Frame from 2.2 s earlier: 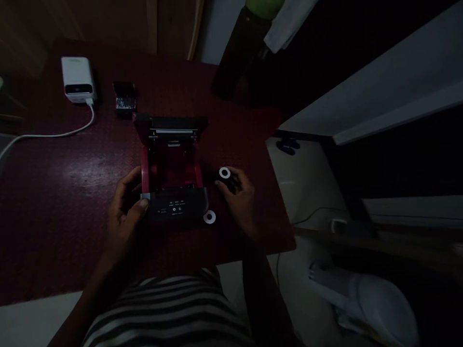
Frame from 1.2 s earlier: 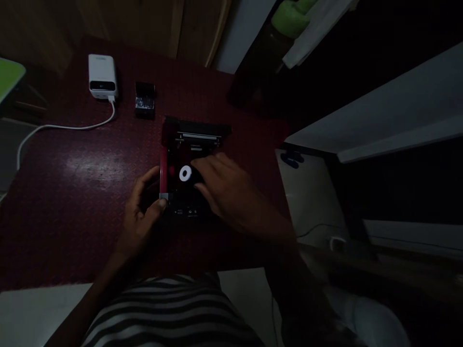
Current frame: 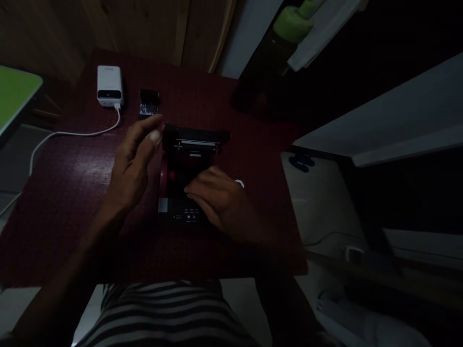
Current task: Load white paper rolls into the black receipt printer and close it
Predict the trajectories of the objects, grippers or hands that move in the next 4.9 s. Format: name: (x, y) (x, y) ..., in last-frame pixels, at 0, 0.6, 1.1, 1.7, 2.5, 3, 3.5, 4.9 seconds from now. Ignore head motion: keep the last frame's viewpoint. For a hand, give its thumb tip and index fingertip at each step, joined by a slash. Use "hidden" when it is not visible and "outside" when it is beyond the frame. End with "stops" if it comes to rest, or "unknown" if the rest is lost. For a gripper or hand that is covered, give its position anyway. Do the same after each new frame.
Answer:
white paper roll with dark wrapping: (187, 181) hidden hidden hidden (185, 176) (183, 175) (182, 173) (229, 230)
left hand: (158, 129)/(166, 122) (172, 187)/(164, 164) (168, 193)/(163, 169) (168, 197)/(161, 174) (166, 207)/(161, 173) (168, 206)/(162, 173) (166, 204)/(162, 173) (169, 202)/(165, 176)
right hand: (189, 191)/(181, 201) (197, 211)/(182, 208) (205, 210)/(193, 193) (205, 225)/(215, 204) (195, 174)/(180, 175) (185, 174)/(176, 171) (186, 174)/(180, 175) (227, 235)/(220, 221)

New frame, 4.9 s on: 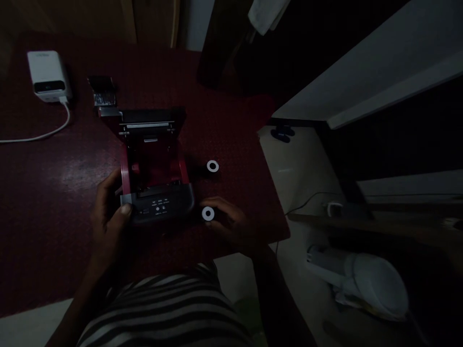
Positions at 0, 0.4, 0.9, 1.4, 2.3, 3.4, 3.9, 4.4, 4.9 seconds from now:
white paper roll with dark wrapping: (212, 168) (212, 168) (238, 167) (150, 171) (152, 177) (152, 177) (152, 177) (152, 177) (154, 171)
left hand: (131, 199)/(126, 172) (132, 199)/(126, 170) (130, 199)/(122, 168) (131, 201)/(123, 171) (103, 157)/(93, 128) (130, 181)/(123, 159) (130, 196)/(123, 168) (133, 194)/(124, 167) (129, 197)/(121, 168)
right hand: (206, 219)/(197, 207) (223, 202)/(221, 186) (224, 177)/(227, 162) (164, 175)/(150, 174) (160, 193)/(140, 194) (174, 199)/(159, 190) (190, 213)/(193, 187) (179, 213)/(187, 186) (161, 169)/(148, 171)

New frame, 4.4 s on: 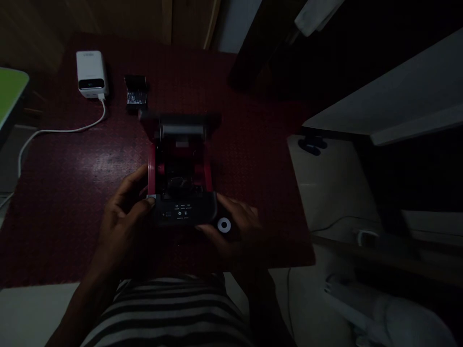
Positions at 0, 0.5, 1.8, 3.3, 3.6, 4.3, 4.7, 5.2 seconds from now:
white paper roll with dark wrapping: (179, 184) (178, 174) (240, 180) stops
white paper roll with dark wrapping: (224, 226) (224, 226) (224, 226) (182, 172) hidden hidden hidden hidden
left hand: (157, 195)/(150, 166) (154, 198)/(148, 167) (154, 196)/(148, 166) (154, 199)/(148, 166) (148, 194)/(147, 165) (159, 177)/(147, 157) (161, 181)/(151, 154) (153, 198)/(147, 169)
right hand: (198, 220)/(210, 194) (186, 173)/(172, 172) (231, 186)/(236, 175) (181, 174)/(171, 178) unknown

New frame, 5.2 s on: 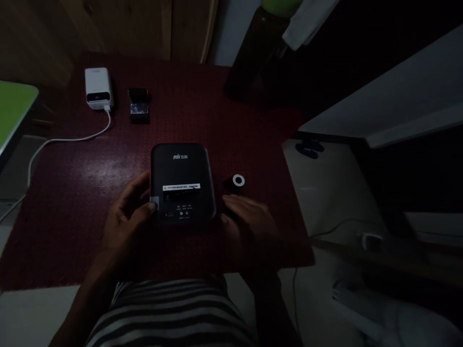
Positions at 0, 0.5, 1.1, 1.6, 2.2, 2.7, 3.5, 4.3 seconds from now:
white paper roll with dark wrapping: (237, 181) (237, 181) (237, 181) (237, 181) (237, 181) (237, 181) (237, 181) (230, 199)
white paper roll with dark wrapping: hidden hidden (177, 178) (176, 172) (269, 215) (216, 227) (253, 155) (232, 160)
right hand: (224, 212)/(216, 203) (229, 212)/(219, 206) (187, 180)/(172, 179) (181, 174)/(171, 175) (257, 217)/(252, 198) (216, 228)/(209, 217) (241, 165)/(250, 154) (251, 214)/(233, 207)

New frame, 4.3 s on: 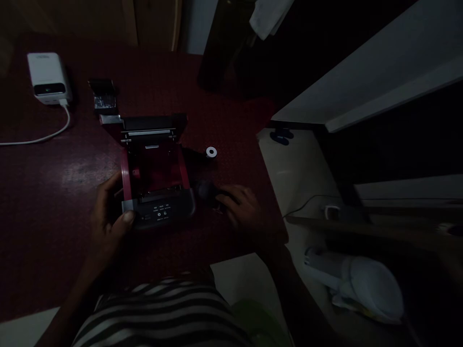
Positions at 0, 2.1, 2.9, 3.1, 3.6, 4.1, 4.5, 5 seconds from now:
white paper roll with dark wrapping: (211, 194) (140, 196) (155, 185) (153, 174) (157, 174) (152, 180) hidden hidden
right hand: (231, 206)/(215, 201) (102, 233)/(136, 193) (163, 194)/(155, 182) (157, 180)/(151, 174) (154, 178)/(151, 179) (157, 201)/(144, 200) (168, 206)/(151, 206) (168, 207)/(156, 201)

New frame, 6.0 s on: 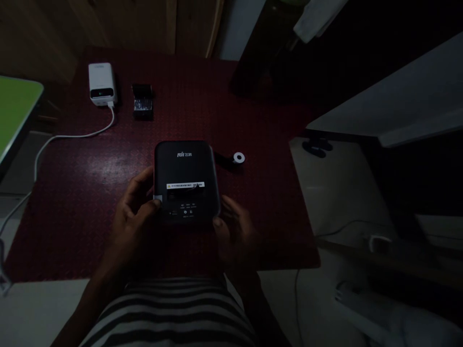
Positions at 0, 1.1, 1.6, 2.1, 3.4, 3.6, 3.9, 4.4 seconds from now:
white paper roll with dark wrapping: hidden (181, 167) (257, 185) (228, 204) hidden hidden hidden hidden
white paper roll with dark wrapping: (238, 158) (238, 158) (238, 158) (238, 158) (178, 174) (178, 173) (179, 173) (183, 175)
left hand: (162, 196)/(158, 168) (166, 206)/(154, 169) (165, 206)/(153, 168) (166, 206)/(152, 168) (166, 207)/(153, 169) (166, 207)/(153, 169) (167, 206)/(152, 168) (149, 175)/(144, 146)
right hand: (212, 218)/(218, 198) (181, 168)/(172, 166) (243, 191)/(245, 176) (225, 216)/(226, 195) (193, 180)/(175, 178) (186, 175)/(175, 178) (187, 173)/(170, 179) (186, 190)/(179, 199)

